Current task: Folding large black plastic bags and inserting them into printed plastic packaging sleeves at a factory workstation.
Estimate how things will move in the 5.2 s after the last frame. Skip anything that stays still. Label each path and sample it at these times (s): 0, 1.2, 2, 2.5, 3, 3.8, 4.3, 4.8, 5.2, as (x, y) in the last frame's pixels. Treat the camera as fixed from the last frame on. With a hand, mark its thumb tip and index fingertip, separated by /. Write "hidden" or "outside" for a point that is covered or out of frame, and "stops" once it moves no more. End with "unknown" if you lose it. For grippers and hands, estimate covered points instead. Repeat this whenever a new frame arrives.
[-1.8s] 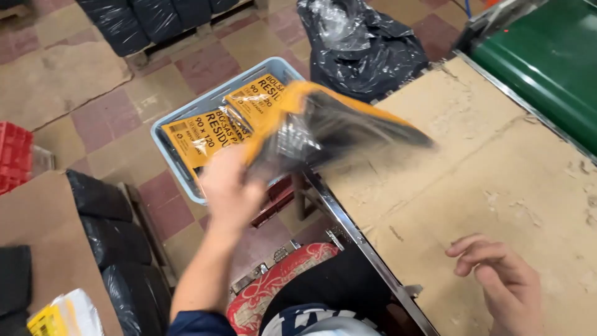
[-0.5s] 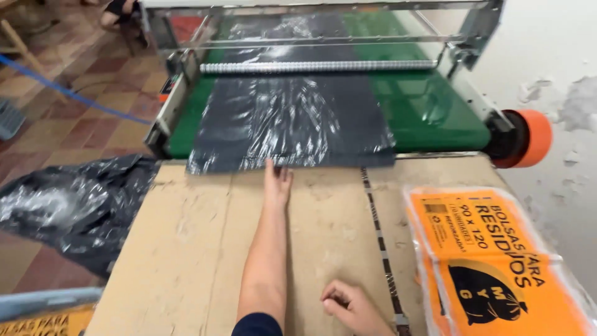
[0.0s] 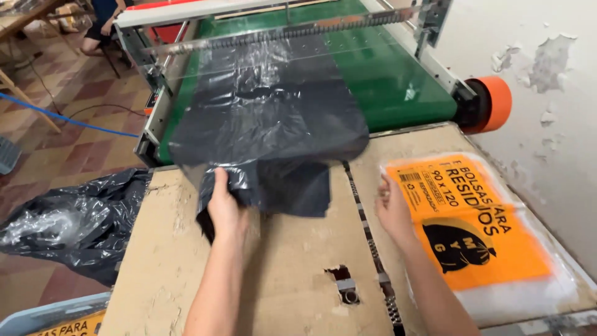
stack of large black plastic bags: (266, 126) (289, 278) (292, 193) (273, 231) (272, 243) (269, 217) (290, 244) (287, 262) (289, 261)
left hand: (219, 161)/(228, 165) (11, 276)/(7, 283) (167, 273)/(158, 292) outside (216, 272)/(210, 259) (272, 214)/(271, 196) (220, 206)/(216, 190) (168, 231)/(168, 214) (165, 206)/(161, 193)
right hand: (376, 202)/(382, 177) outside (417, 249)/(427, 233) (420, 289)/(423, 274) (326, 274)/(325, 253) (335, 142)/(348, 134) (360, 165)/(358, 161) (375, 188)/(362, 189) (346, 181)/(334, 179)

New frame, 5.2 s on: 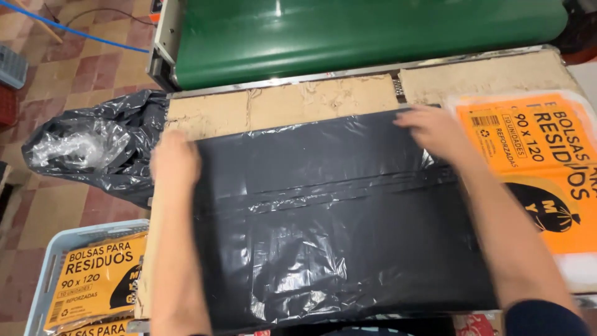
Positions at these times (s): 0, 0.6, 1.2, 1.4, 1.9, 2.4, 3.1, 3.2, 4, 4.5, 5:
stack of large black plastic bags: (336, 219) (328, 215) (310, 205) (321, 211) (319, 214) (321, 213) (323, 234) (330, 250) (386, 228) (399, 226) (360, 219)
left hand: (195, 148)/(189, 134) (210, 148)/(205, 137) (179, 243)/(177, 244) (189, 276)/(190, 275) (245, 246)/(243, 238) (274, 197)/(254, 175) (262, 331)/(250, 324) (292, 334)/(276, 324) (329, 202)/(315, 214) (405, 162)/(407, 154) (545, 262)/(550, 243)
right hand: (411, 132)/(395, 127) (401, 122)/(401, 109) (452, 205)/(453, 218) (452, 231)/(446, 244) (378, 236)/(394, 222) (356, 178)/(371, 152) (290, 308)/(279, 271) (293, 333)/(284, 301) (428, 301)/(413, 276) (453, 210)/(468, 166) (411, 246)/(415, 238)

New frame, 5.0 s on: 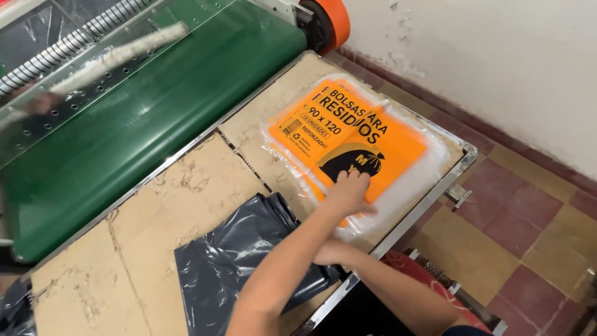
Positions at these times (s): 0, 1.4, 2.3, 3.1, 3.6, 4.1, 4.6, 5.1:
stack of large black plastic bags: (247, 266) (314, 158) (337, 261) (310, 266) (241, 333) (260, 317) (262, 324) outside
orange printed packaging sleeve: (350, 142) (250, 175) (193, 239) (183, 244) (180, 249) (178, 255) (202, 262) (243, 294)
left hand: (370, 206)/(364, 190) (176, 272)/(178, 271) (224, 279)/(219, 284) (206, 308)/(201, 310) (188, 326)/(187, 335) outside outside outside
right hand: (297, 257)/(304, 246) (305, 180)/(308, 166) (395, 258)/(390, 244) (356, 258)/(356, 248) (307, 329)/outside (253, 239)/(255, 238) (290, 268)/(299, 270) (341, 313)/(342, 317)

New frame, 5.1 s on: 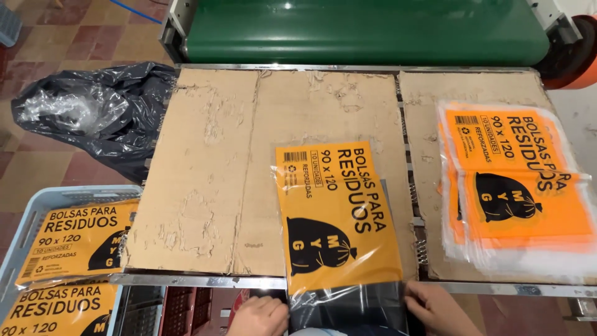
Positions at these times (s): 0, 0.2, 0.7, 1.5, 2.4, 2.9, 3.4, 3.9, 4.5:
stack of large black plastic bags: (345, 280) (345, 292) (324, 246) (294, 165) hidden hidden hidden hidden hidden
orange printed packaging sleeve: (338, 217) (337, 227) (318, 187) (283, 156) outside outside (5, 335) hidden hidden
stack of large black plastic bags: hidden hidden hidden hidden hidden hidden outside outside (341, 28)
left hand: (286, 312)/(279, 317) (287, 325)/(277, 331) (266, 241)/(261, 256) (278, 169)/(252, 171) outside outside (180, 184)/(178, 175) (291, 62)/(295, 70) (268, 71)/(266, 71)
right hand: (406, 300)/(402, 302) (405, 309)/(402, 310) (372, 230)/(373, 240) (316, 179)/(327, 162) (258, 209)/(252, 186) (317, 189)/(315, 174) (368, 182)/(369, 166) (372, 183)/(368, 170) (426, 159)/(435, 143)

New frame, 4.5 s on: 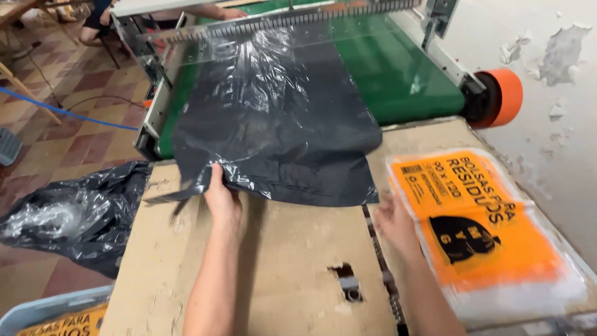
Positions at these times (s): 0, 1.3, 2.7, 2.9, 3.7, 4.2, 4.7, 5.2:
stack of large black plastic bags: (271, 121) (277, 304) (265, 218) (268, 253) (272, 228) (267, 214) (284, 226) (284, 251)
left hand: (218, 162)/(218, 162) outside (128, 325)/outside outside (253, 205)/(246, 190) (271, 200)/(266, 184) (239, 195)/(233, 178) (177, 210)/(178, 202)
right hand: (376, 212)/(382, 196) outside (420, 269)/(426, 264) (437, 312)/(445, 305) (305, 210)/(307, 189) (343, 144)/(362, 137) (361, 154)/(365, 141) (377, 184)/(371, 187)

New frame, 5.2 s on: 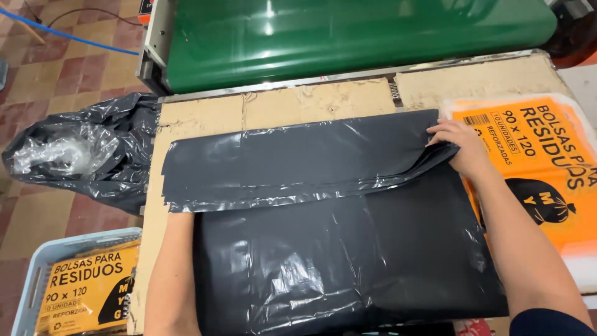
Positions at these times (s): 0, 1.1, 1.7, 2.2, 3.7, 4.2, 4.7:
stack of large black plastic bags: (331, 224) (334, 227) (308, 228) (313, 234) (365, 241) (378, 233) (373, 231)
left hand: (200, 167)/(198, 156) (199, 154)/(190, 148) (179, 285)/(173, 280) (325, 228)/(317, 200) (271, 226)/(290, 243) (304, 228)/(297, 236) (367, 179)/(353, 172)
right hand: (439, 144)/(430, 148) (406, 122)/(406, 111) (457, 229)/(455, 241) (305, 219)/(307, 194) (386, 292)/(363, 286) (396, 306)/(384, 286) (459, 287)/(459, 275)

